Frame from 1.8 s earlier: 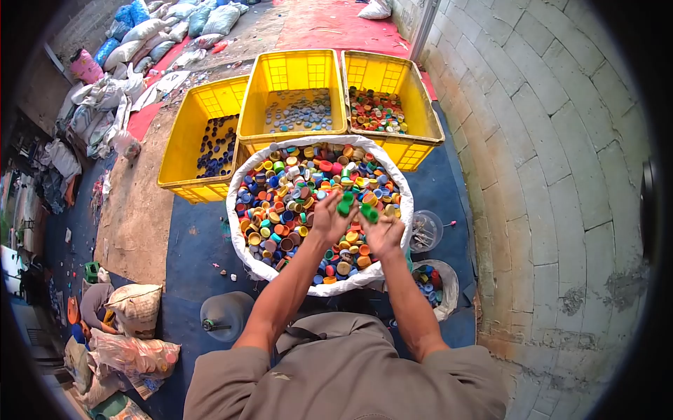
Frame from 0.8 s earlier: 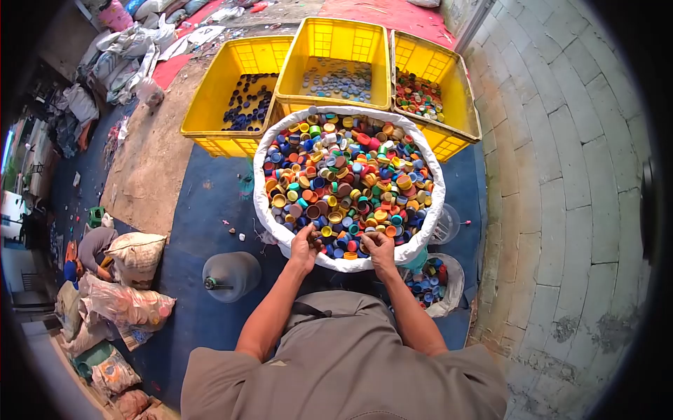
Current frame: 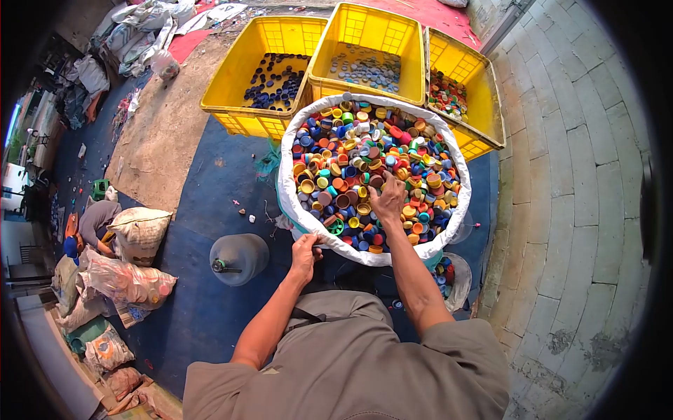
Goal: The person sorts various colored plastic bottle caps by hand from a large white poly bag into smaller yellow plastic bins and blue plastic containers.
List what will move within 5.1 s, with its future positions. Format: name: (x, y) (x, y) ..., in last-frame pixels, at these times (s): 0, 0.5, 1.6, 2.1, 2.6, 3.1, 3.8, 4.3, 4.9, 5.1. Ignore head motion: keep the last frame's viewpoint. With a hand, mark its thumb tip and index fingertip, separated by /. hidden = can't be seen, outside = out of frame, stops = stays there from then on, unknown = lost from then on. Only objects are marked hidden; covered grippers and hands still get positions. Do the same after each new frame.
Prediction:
handful of brown bottle caps: hidden (305, 220) (320, 205) (308, 234) (329, 211) (341, 210) (358, 207) (380, 221) (462, 127) hidden
handful of brown bottle caps: hidden (388, 190) hidden (345, 194) (380, 214) (395, 238) (399, 229) (406, 237) (491, 150) hidden
left hand: (314, 233)/(318, 238) (317, 217)/(313, 218) (320, 193)/(321, 189) (303, 218)/(307, 221) (345, 214)/(334, 208) (360, 205)/(353, 186) (353, 201)/(364, 194) (385, 218)/(386, 212) (449, 105)/(469, 119) (438, 92)/(439, 113)
right hand: (371, 190)/(386, 171) (375, 190)/(393, 178) (363, 224)/(368, 229) (346, 204)/(349, 178) (382, 199)/(384, 194) (393, 232)/(392, 227) (409, 224)/(399, 213) (414, 245)/(407, 226) (505, 166)/(491, 141) (509, 162)/(493, 146)

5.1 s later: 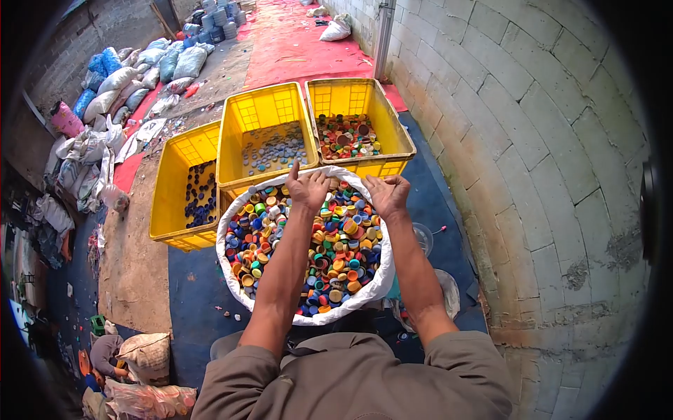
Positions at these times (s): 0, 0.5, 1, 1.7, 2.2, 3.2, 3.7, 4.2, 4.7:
handful of orange bottle caps: hidden hidden hidden hidden hidden hidden (287, 290) (263, 315) (263, 322)
handful of orange bottle caps: hidden hidden hidden hidden (292, 274) (333, 301) hidden hidden hidden
left hand: (295, 161)/(316, 172) (267, 280)/(274, 293) (263, 299)/(272, 304) (252, 317)/(257, 319) (271, 307)/(262, 299) (280, 265)/(274, 257) (285, 287)/(284, 285) (254, 304)/(262, 303) (256, 311)/(263, 309)
right hand: (390, 179)/(376, 171) (339, 287)/(340, 281) (289, 280)/(295, 275) (261, 288)/(253, 269) (295, 271)/(290, 266) (334, 295)/(330, 293) (306, 292)/(311, 284) (280, 275)/(271, 260) (277, 271)/(267, 258)

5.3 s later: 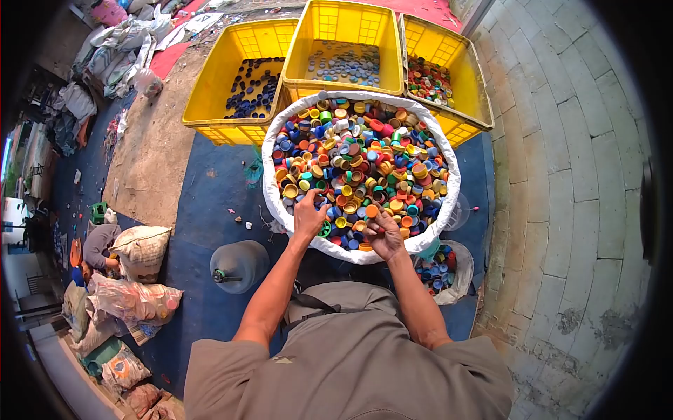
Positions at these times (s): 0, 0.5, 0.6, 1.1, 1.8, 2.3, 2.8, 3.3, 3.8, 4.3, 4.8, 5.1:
handful of orange bottle caps: (371, 216) (386, 232) (387, 232) (395, 229) hidden hidden hidden hidden hidden hidden hidden hidden
handful of yellow bottle caps: hidden hidden hidden hidden hidden hidden hidden (353, 189) (362, 190) (391, 229) (389, 227) (384, 222)
left hand: (329, 205)/(321, 192) (346, 202)/(335, 193) (345, 201)/(334, 192) (357, 208)/(361, 205) (438, 70)/(430, 90) (322, 181)/(325, 199) (322, 221)/(324, 224) (328, 235)/(323, 232) (339, 239)/(328, 229) (346, 234)/(342, 217) (346, 228)/(344, 216) (343, 219)/(341, 214)
right hand: (379, 213)/(375, 202) (392, 230)/(391, 219) (394, 229)/(391, 219) (407, 227)/(397, 213) (492, 134)/(480, 123) (420, 229)/(417, 224) (367, 211)/(374, 206) (345, 194)/(359, 177) (355, 191)/(365, 178) (399, 217)/(390, 217) (389, 216)/(388, 219) (372, 192)/(385, 182)

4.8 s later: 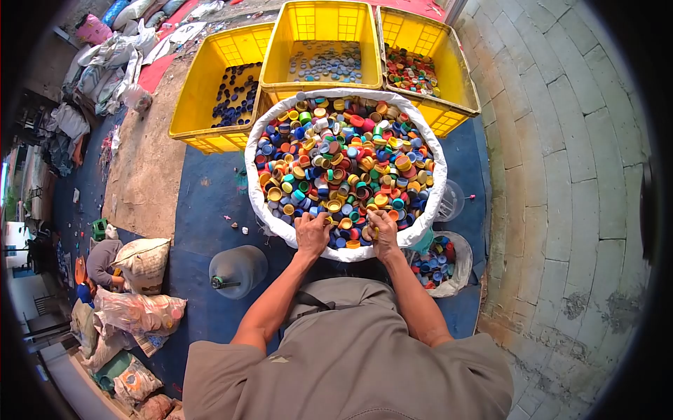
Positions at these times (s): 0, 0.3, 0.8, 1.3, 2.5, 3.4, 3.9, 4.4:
handful of yellow bottle caps: hidden (327, 219) (312, 238) (331, 206) (323, 230) (365, 215) hidden hidden
handful of yellow bottle caps: (372, 223) (366, 218) (356, 210) (345, 202) hidden (396, 226) hidden hidden
left hand: (330, 227)/(327, 215) (323, 219)/(323, 213) (315, 220)/(314, 219) (345, 213)/(337, 189) (315, 210)/(331, 211) (359, 194)/(373, 198) (370, 97)/(389, 110) (307, 207)/(313, 218)
right hand: (371, 212)/(370, 215) (353, 189)/(366, 177) (346, 183)/(362, 162) (351, 196)/(344, 185) (383, 173)/(399, 155) (408, 226)/(397, 215) (462, 150)/(455, 135) (390, 228)/(387, 224)

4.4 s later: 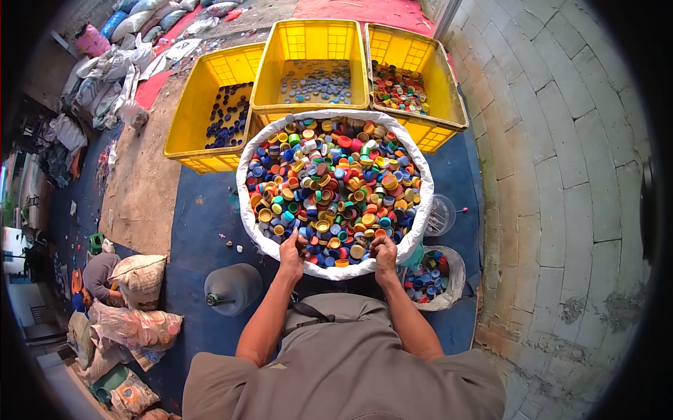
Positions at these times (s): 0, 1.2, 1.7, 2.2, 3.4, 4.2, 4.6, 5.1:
handful of light blue bottle caps: hidden hidden hidden hidden (251, 262) hidden hidden (278, 216)
handful of light blue bottle caps: hidden hidden (320, 222) (330, 259) hidden (323, 228) (322, 252) (325, 243)
left hand: (295, 228)/(302, 239) (268, 253)/(269, 254) (269, 231)/(259, 221) (275, 225)/(266, 212) (242, 251)/(249, 254) (279, 231)/(272, 215) (286, 227)/(277, 211) (278, 215)/(283, 216)
right hand: (377, 246)/(373, 243) (295, 230)/(291, 208) (324, 221)/(325, 209) (332, 259)/(328, 245) (282, 227)/(288, 207) (325, 227)/(330, 219) (317, 252)/(318, 240) (329, 238)/(325, 227)

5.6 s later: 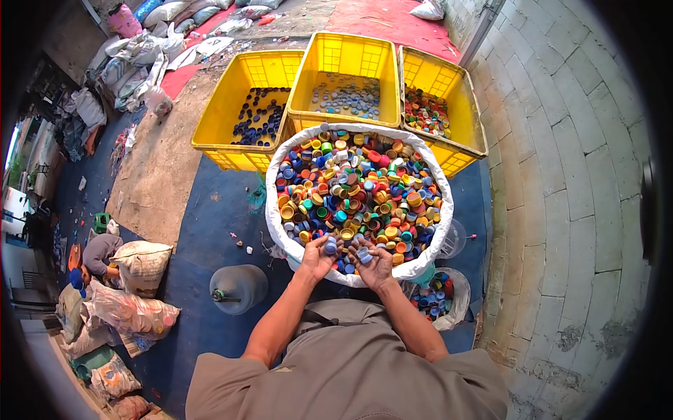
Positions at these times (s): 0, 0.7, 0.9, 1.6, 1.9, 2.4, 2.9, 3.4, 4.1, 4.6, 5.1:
handful of light blue bottle caps: (330, 247) (357, 89) hidden hidden hidden hidden hidden hidden hidden hidden hidden
handful of teal green bottle caps: hidden hidden hidden hidden hidden hidden (372, 244) (379, 265) (360, 241) (380, 248) (370, 261)
left hand: (324, 235)/(334, 234) (324, 101)/(344, 113) (312, 136)/(332, 138) (319, 238)/(323, 242) (319, 250)/(321, 251) (313, 250)/(315, 253) (343, 222)/(337, 210) (349, 212)/(347, 197) (359, 245)/(357, 233) (327, 226)/(314, 216) (312, 209)/(302, 191)
right hand: (371, 251)/(360, 239) (409, 146)/(399, 129) (403, 176)/(399, 158) (370, 250)/(370, 244) (355, 232)/(357, 217) (347, 222)/(341, 200) (373, 242)/(370, 233) (380, 260)/(378, 254) (357, 248)/(361, 235) (376, 245)/(376, 238) (374, 266)/(367, 250)

